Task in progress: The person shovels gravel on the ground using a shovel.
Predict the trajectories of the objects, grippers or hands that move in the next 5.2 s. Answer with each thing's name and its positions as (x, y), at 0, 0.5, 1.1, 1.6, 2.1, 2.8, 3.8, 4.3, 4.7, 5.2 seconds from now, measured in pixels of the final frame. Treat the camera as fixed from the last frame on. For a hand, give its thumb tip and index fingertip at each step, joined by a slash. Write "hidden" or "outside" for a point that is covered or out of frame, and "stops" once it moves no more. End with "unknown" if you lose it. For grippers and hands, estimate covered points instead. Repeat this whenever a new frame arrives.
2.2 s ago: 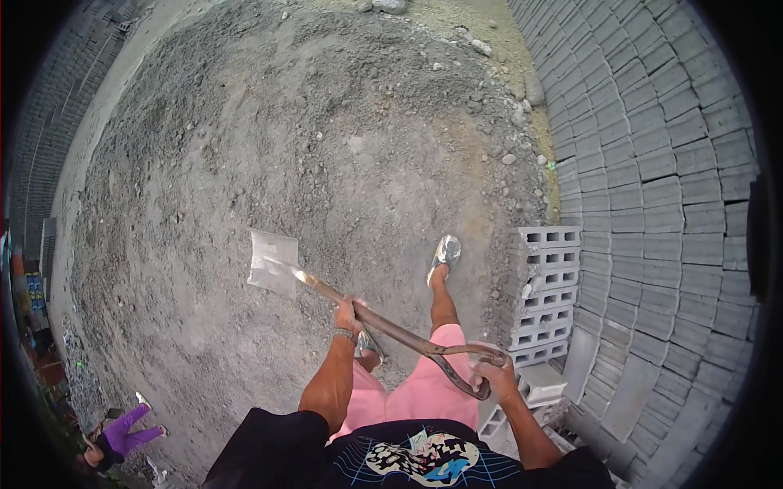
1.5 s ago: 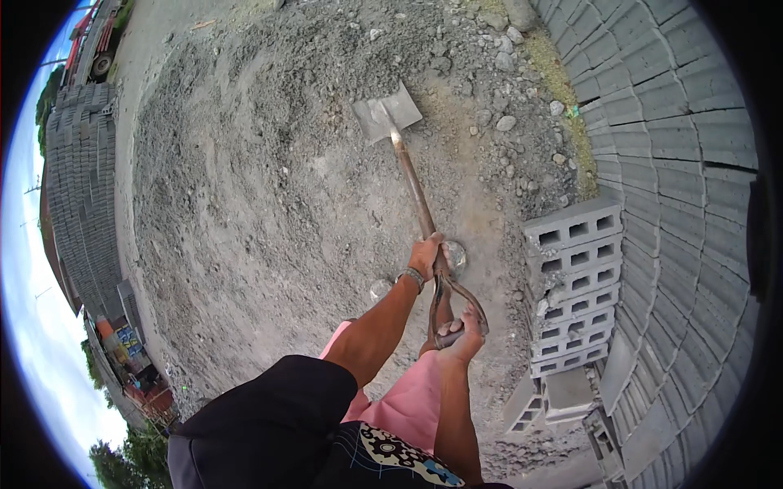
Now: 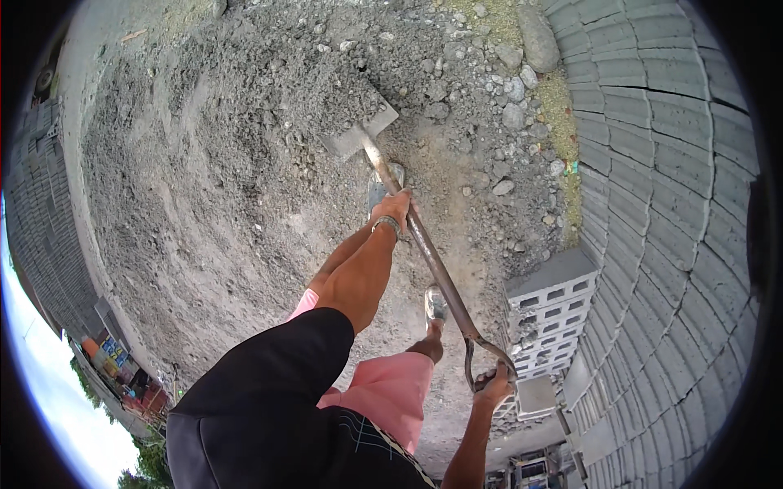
metal shovel with D-handle: (416, 230) (405, 294) (349, 431) (306, 484) (370, 405) (446, 296) (428, 218) (425, 233) (479, 323) (386, 418)
left hand: (413, 195)/(412, 200) (373, 233)/(378, 239) (328, 397)/(330, 400) (295, 478)/(298, 478) (369, 371)/(371, 372) (457, 310)/(455, 314) (427, 168)/(425, 177) (426, 178)/(425, 183) (468, 251)/(466, 256) (356, 375)/(359, 379)
right hand: (503, 364)/(500, 370) (528, 395)/(529, 393) (408, 470)/(413, 469) (311, 488)/(309, 482) (428, 468)/(431, 463) (471, 391)/(473, 380) (473, 348)/(469, 357) (482, 372)/(476, 378) (544, 421)/(540, 424) (485, 468)/(489, 467)

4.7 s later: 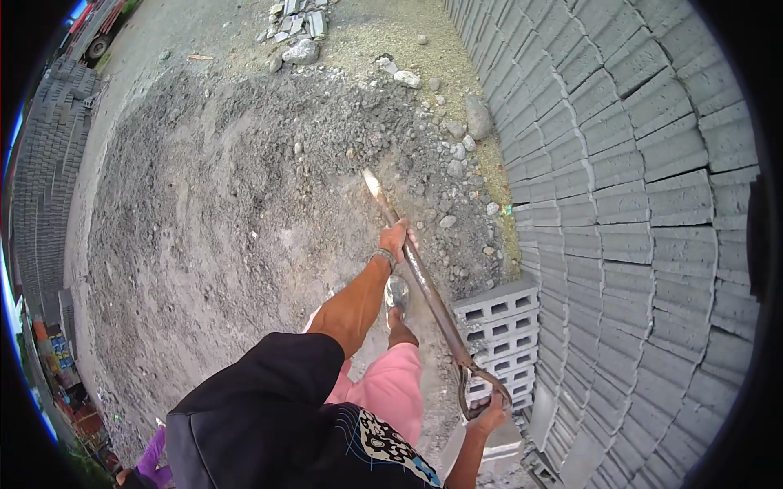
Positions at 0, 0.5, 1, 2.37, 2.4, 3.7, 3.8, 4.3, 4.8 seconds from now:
metal shovel with D-handle: (416, 269) (331, 395) outside (366, 256) (369, 257) (354, 204) (364, 214) (391, 281) (287, 432)
left hand: (408, 221)/(407, 226) (308, 362)/(310, 367) outside (383, 274)/(385, 279) (384, 277)/(386, 282) (354, 188)/(354, 193) (355, 190)/(354, 196) (378, 246)/(381, 252) (269, 413)/(271, 417)
right hand: (497, 388)/(494, 393) (438, 438)/(442, 437) outside (415, 333)/(414, 327) (416, 337)/(416, 331) (424, 286)/(421, 289) (430, 301)/(427, 304) (522, 381)/(520, 383) (329, 447)/(333, 445)

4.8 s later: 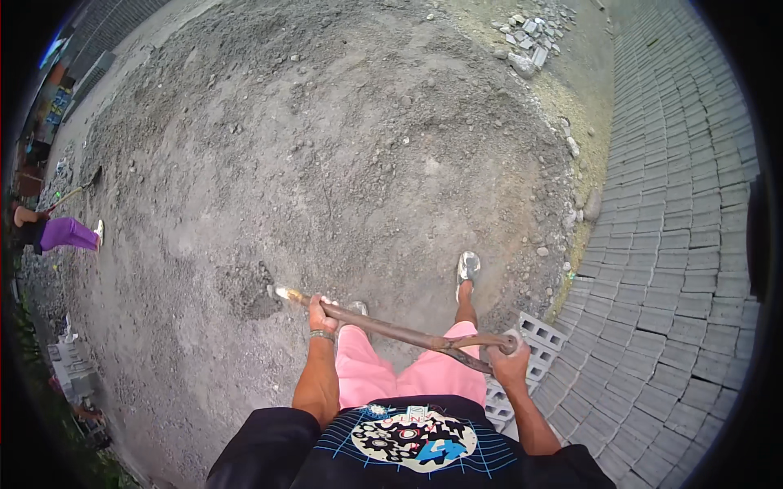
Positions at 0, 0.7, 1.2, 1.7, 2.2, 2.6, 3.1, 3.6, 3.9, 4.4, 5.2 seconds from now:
metal shovel with D-handle: (371, 325) (251, 356) (452, 289) (491, 213) (498, 187) (486, 189) (490, 188) (478, 179) (454, 126) (469, 157) (193, 405)
left hand: (314, 296)/(316, 302) (215, 330)/(216, 335) (455, 293)/(454, 296) (490, 237)/(488, 241) (504, 215)/(504, 220) (492, 222)/(491, 228) (496, 194)/(490, 206) (471, 166)/(470, 169) (439, 111)/(439, 114) (452, 136)/(452, 141) (163, 406)/(168, 409)
right hand: (486, 348)/(490, 346) (326, 376)/(329, 366) (492, 391)/(497, 380) (512, 281)/(511, 277) (538, 249)/(536, 246) (529, 254)/(527, 249) (540, 247)/(538, 250) (549, 245)/(546, 245) (511, 185)/(511, 187) (556, 244)/(556, 246) (249, 399)/(243, 388)

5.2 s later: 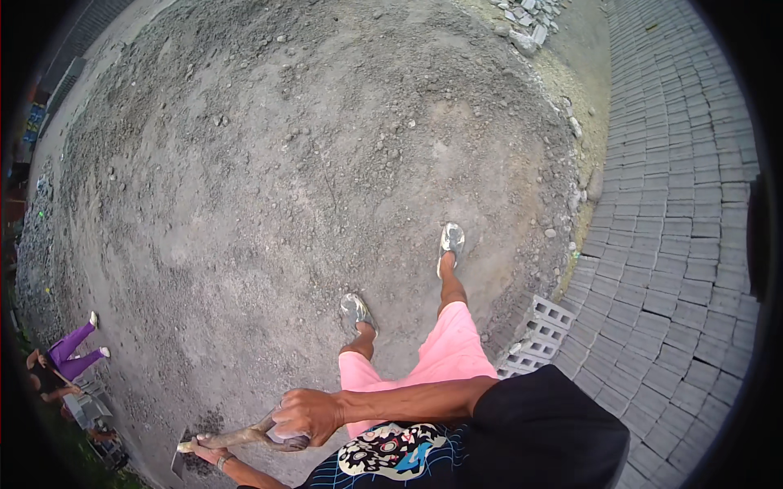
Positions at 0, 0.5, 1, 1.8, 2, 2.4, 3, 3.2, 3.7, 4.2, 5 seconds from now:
metal shovel with D-handle: (232, 439) (307, 344) (485, 241) (481, 172) (466, 156) (478, 177) (478, 181) (474, 151) (476, 147) (459, 144) (482, 223)
left hand: (192, 436)/(198, 438) (268, 331)/(271, 336) (475, 231)/(473, 238) (485, 198)/(487, 204) (467, 179)/(466, 183) (486, 194)/(486, 197) (485, 199)/(484, 203) (476, 173)/(477, 177) (477, 152)/(471, 161) (445, 133)/(444, 136) (462, 204)/(463, 208)
right hand: (306, 436)/(300, 428) (424, 347)/(415, 331) (552, 330)/(551, 336) (539, 242)/(540, 246) (514, 224)/(509, 223) (529, 247)/(529, 247) (532, 253)/(534, 255) (527, 215)/(528, 217) (530, 195)/(530, 199) (531, 208)/(531, 212) (604, 289)/(601, 287)

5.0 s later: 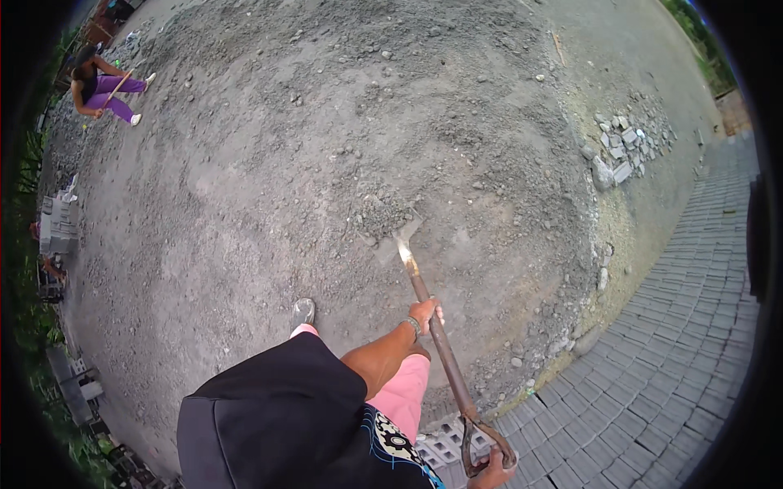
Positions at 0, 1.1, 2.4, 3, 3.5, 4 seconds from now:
metal shovel with D-handle: (437, 330) (210, 320) (495, 331) (524, 283) (509, 278) (511, 273)
left hand: (438, 300)/(437, 304) (209, 286)/(209, 289) (479, 353)/(477, 359) (513, 300)/(506, 303) (517, 257)/(513, 261) (526, 251)/(522, 252)
right hand: (496, 450)/(496, 447) (259, 382)/(272, 367) (470, 408)/(465, 411) (505, 349)/(503, 351) (491, 364)/(487, 365) (470, 387)/(467, 389)

